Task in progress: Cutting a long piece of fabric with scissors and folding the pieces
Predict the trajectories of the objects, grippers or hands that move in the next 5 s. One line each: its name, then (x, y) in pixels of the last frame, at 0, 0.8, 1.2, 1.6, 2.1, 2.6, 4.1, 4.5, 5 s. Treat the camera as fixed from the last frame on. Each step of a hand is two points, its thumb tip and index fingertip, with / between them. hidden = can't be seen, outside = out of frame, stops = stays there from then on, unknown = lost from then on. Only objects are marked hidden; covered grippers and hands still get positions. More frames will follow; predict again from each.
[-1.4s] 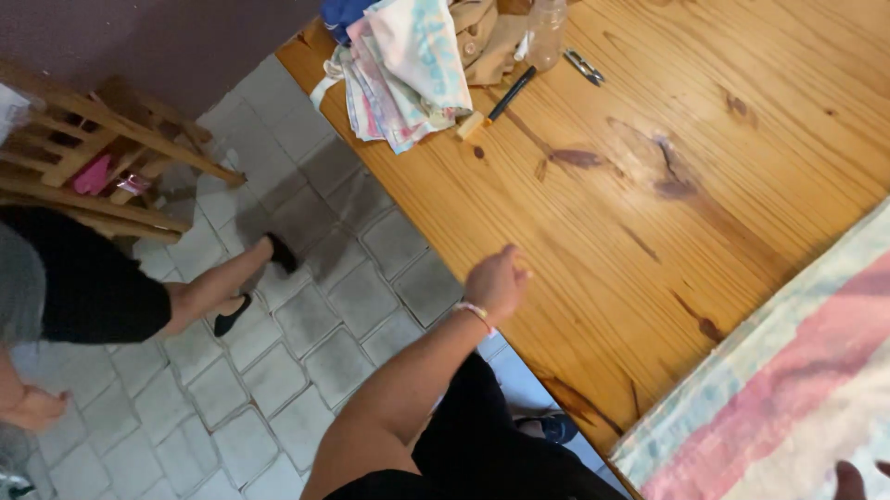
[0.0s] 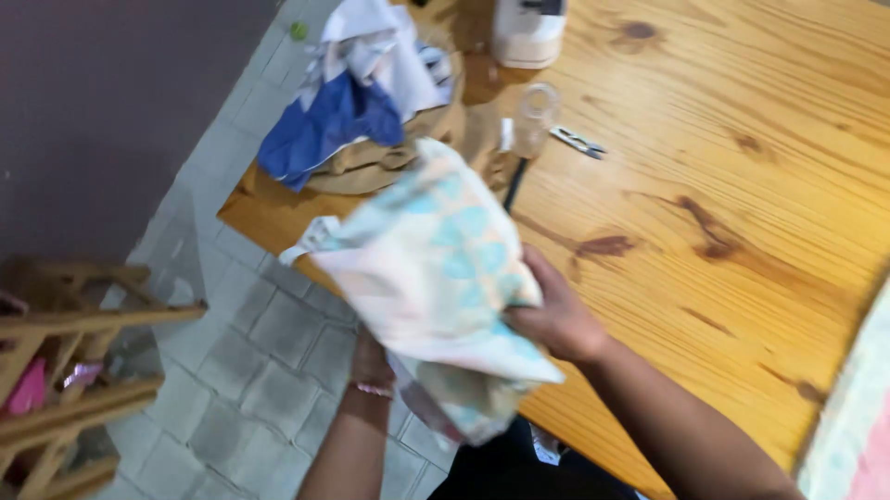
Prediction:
stack of folded pastel fabric pieces: (438, 285) outside outside outside hidden hidden outside stops
left hand: (409, 259)/(398, 239) outside outside (780, 445)/(801, 394) (578, 431)/(579, 385) (415, 360)/(403, 319) (433, 385)/(454, 337) (521, 396)/(543, 352) (626, 399)/(655, 335)
right hand: (500, 316)/(495, 255) outside outside outside (619, 398)/(623, 363) (537, 378)/(543, 348) outside outside outside

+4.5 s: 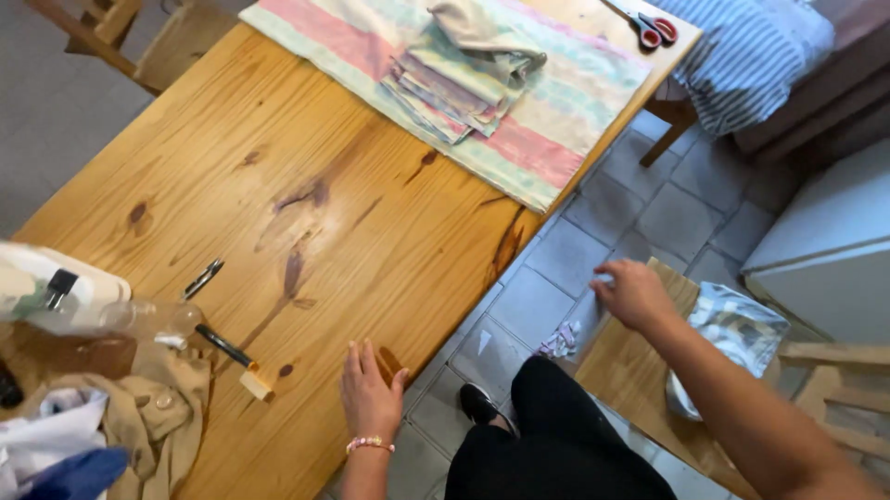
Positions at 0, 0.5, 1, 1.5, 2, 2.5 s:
scissors with red and black handles: (642, 22) (626, 26) (642, 44) (379, 193) (359, 232) (359, 232)
left hand: (401, 377)/(364, 349) (430, 284)/(381, 253) (436, 283)/(384, 245) (439, 282)/(382, 249) (413, 316)/(377, 276) (411, 308)/(374, 272)
right hand: (589, 289)/(593, 278) (632, 52)/(646, 33) (629, 52)/(634, 51) (395, 194)/(376, 187) (465, 247)/(461, 237) (659, 409)/(664, 404)

